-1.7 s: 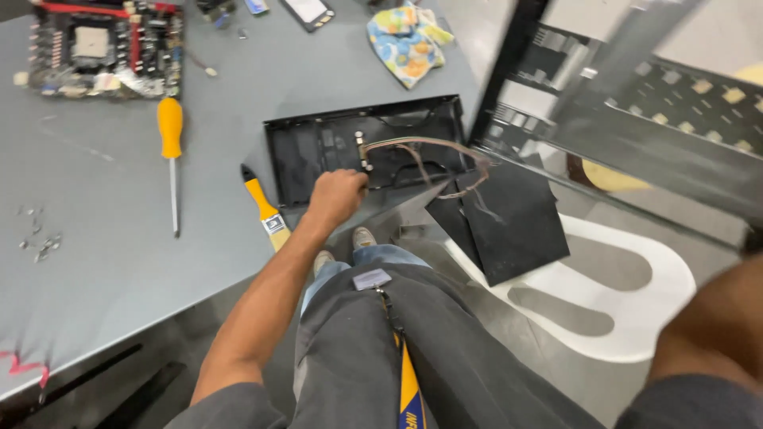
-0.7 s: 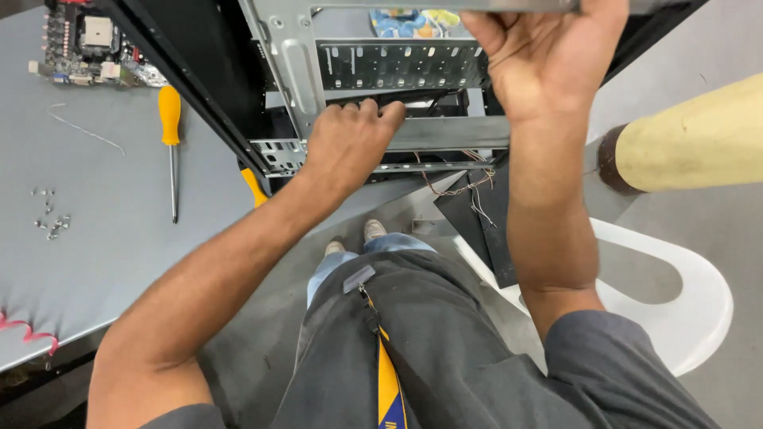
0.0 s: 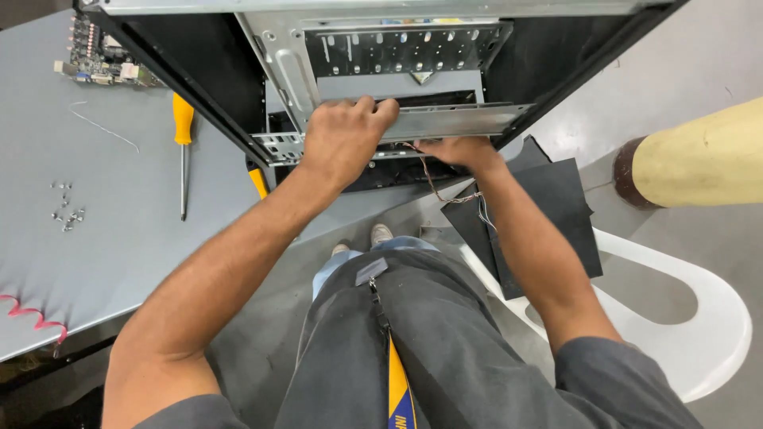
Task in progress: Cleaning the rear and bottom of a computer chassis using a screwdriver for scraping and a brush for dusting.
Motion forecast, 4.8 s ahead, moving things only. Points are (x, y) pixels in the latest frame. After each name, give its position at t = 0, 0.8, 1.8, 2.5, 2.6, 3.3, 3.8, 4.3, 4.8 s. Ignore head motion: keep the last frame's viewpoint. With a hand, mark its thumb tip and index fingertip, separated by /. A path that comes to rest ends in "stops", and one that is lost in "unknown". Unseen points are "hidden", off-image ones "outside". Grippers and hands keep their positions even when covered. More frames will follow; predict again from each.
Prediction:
black metal computer case: (381, 72) (377, 73) (370, 58) (340, 55) (339, 54) (347, 64) (333, 70) (305, 71) (316, 76)
bundle of thin coloured wires: (435, 179) (441, 202) (392, 144) (437, 123) (419, 128) (396, 148) (386, 140) (400, 135) (402, 143)
left hand: (375, 113)/(378, 117) (366, 127)/(369, 132) (372, 119)/(380, 96) (354, 122)/(361, 93) (355, 120)/(362, 91) (367, 99)/(375, 93) (345, 109)/(356, 95) (341, 121)/(332, 90) (333, 106)/(341, 98)
right hand: (396, 131)/(429, 127) (401, 145)/(420, 139) (411, 147)/(397, 139) (430, 114)/(454, 98) (426, 121)/(456, 106) (398, 144)/(399, 139) (407, 141)/(400, 136) (399, 112)/(428, 123) (414, 161)/(418, 151)

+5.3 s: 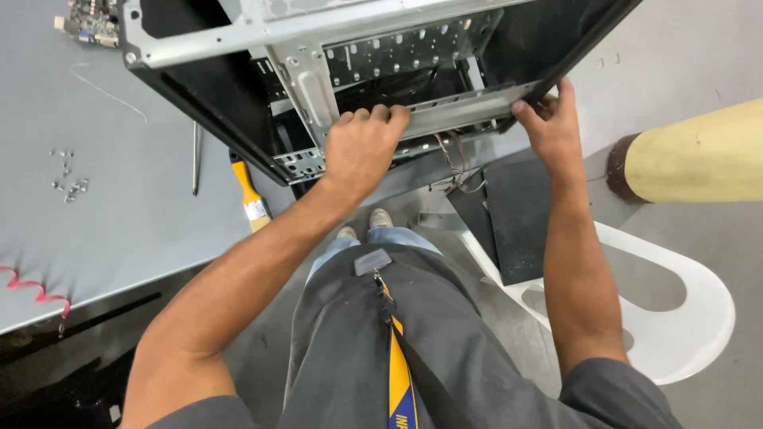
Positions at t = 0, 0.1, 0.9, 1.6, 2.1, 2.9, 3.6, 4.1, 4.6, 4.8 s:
black metal computer case: (370, 72) (356, 73) (403, 75) (411, 77) (428, 57) (405, 81) stops
yellow-handled screwdriver: (195, 153) (195, 153) (195, 153) (195, 153) (195, 153) (195, 153) (110, 114) (100, 109) (101, 175) (110, 167)
yellow-handled paintbrush: (249, 194) (249, 194) (249, 194) (249, 194) (249, 194) (249, 194) (249, 194) (249, 194) (111, 199) (123, 192)
left hand: (383, 118)/(392, 116) (385, 128)/(396, 124) (361, 212)/(356, 201) (313, 196)/(296, 188) (311, 198)/(289, 189) (45, 217)/(41, 207) (4, 199)/(16, 197) (12, 188)/(20, 192) (36, 184)/(42, 182) (55, 183)/(56, 183)
right hand: (512, 99)/(556, 72) (493, 106)/(531, 62) (485, 135)/(497, 104) (494, 123)/(497, 116) (492, 136)/(494, 142) (223, 258)/(245, 247) (156, 139)/(186, 137) (160, 128)/(178, 136) (179, 201)/(208, 193) (182, 191)/(208, 187)

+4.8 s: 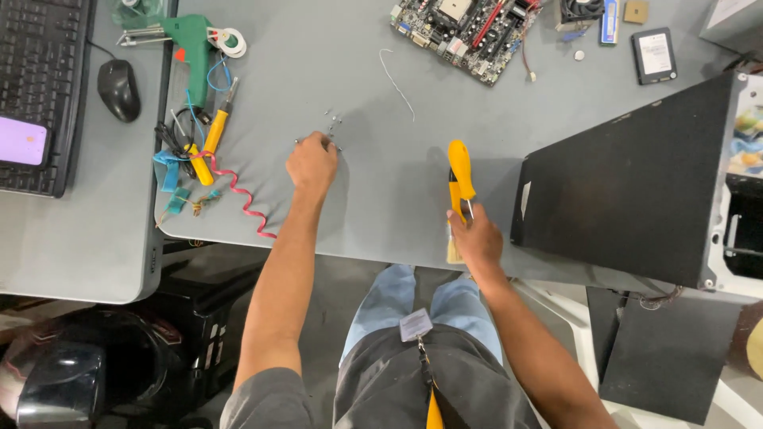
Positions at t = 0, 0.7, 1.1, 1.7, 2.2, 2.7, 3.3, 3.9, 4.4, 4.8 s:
yellow-handled screwdriver: (466, 193) (442, 164) (436, 170) (469, 249) outside outside outside outside outside outside
yellow-handled paintbrush: (455, 214) (429, 184) (426, 189) (410, 183) (410, 183) (410, 183) (410, 183) (410, 183) (410, 183) hidden
small metal screws: (330, 143) (322, 149) (333, 145) hidden hidden (719, 385) (739, 384) (727, 372) (724, 345) hidden
left hand: (329, 146)/(326, 145) (310, 129)/(333, 132) (340, 147)/(338, 143) (366, 182)/(371, 194) (580, 309)/(585, 324) outside outside outside (761, 350)/(757, 361) (717, 308)/(709, 289)
right hand: (448, 211)/(461, 213) (425, 186)/(436, 183) (424, 192)/(433, 190) (466, 246)/(456, 245) (732, 399)/(701, 383) outside outside outside outside outside

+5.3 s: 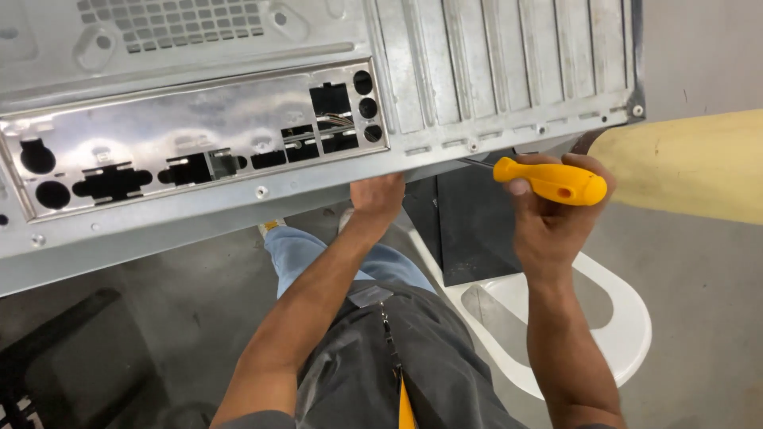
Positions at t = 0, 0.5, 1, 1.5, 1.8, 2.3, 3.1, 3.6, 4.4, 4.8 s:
yellow-handled screwdriver: (525, 175) (542, 172) (534, 166) (516, 161) (500, 163) (483, 163) (472, 157) (447, 161) (448, 161) (444, 166)
left hand: (384, 165)/(393, 179) (384, 164)/(394, 178) (348, 192)/(357, 203) (382, 165)/(391, 177) (390, 161)/(397, 171) (401, 148)/(408, 160) (386, 168)/(402, 172) (391, 169)/(397, 176) (391, 167)/(397, 173) (395, 164)/(400, 168)
right hand: (515, 177)/(569, 156) (500, 168)/(553, 144) (497, 166)/(541, 154) (490, 158)/(534, 154) (494, 164)/(535, 138) (478, 166)/(535, 136) (472, 175)/(493, 136) (454, 158)/(474, 148) (463, 167)/(463, 152) (449, 153)/(479, 161)

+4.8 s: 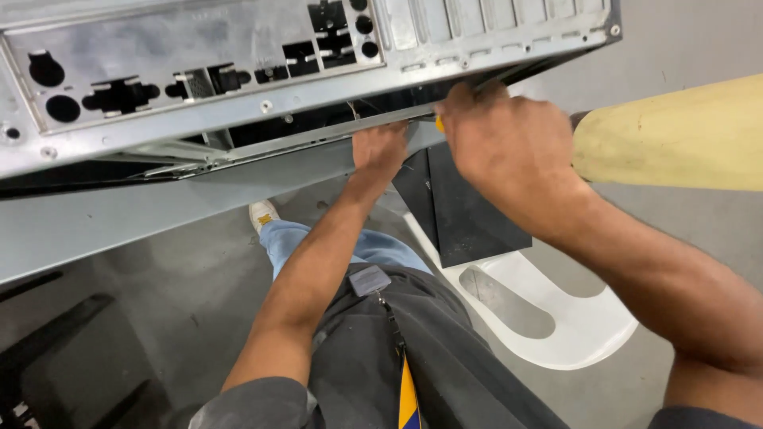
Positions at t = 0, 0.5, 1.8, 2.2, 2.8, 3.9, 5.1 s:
yellow-handled screwdriver: (441, 122) (446, 118) (445, 118) (448, 114) (454, 117) (440, 115) (493, 209)
left hand: (389, 141)/(394, 144) (386, 137)/(391, 146) (390, 132)/(400, 142) (387, 130)/(394, 140) (391, 123)/(401, 124) (393, 125)/(400, 129) (344, 191)/(358, 178)
right hand: (446, 107)/(475, 114) (467, 131)/(463, 110) (466, 120)/(465, 106) (462, 112)/(476, 103) (461, 117)/(484, 112) (445, 108)/(468, 106) (526, 161)/(534, 142)

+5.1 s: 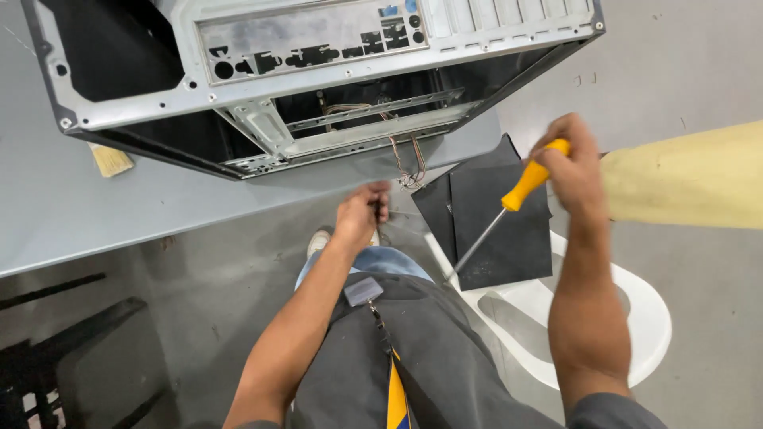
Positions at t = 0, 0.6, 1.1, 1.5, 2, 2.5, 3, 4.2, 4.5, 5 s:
black metal computer case: (322, 72) (297, 57) (288, 27) (310, 20) (300, 43) (378, 36) (407, 41) (310, 83) stops
black plastic front panel: hidden hidden (327, 154) (324, 132) (332, 146) (371, 134) hidden hidden hidden hidden
yellow-handled screwdriver: (514, 200) (498, 182) (451, 131) (492, 171) (497, 168) (482, 141) (474, 175) (360, 209) (360, 213) (361, 223)
left hand: (376, 196)/(389, 185) (425, 128)/(423, 132) (430, 129)/(428, 133) (448, 118)/(431, 122) (453, 119)/(436, 123) (332, 200)/(333, 185) (278, 203)/(287, 208) (257, 207)/(263, 240) (258, 214)/(263, 245) (264, 220)/(264, 251)
right hand: (542, 154)/(548, 138) (442, 148)/(439, 135) (449, 136)/(449, 128) (451, 127)/(450, 112) (453, 129)/(453, 113) (459, 135)/(459, 117) (455, 137)/(455, 122) (467, 172)/(465, 168) (467, 176)/(465, 168) (472, 191)/(467, 178)

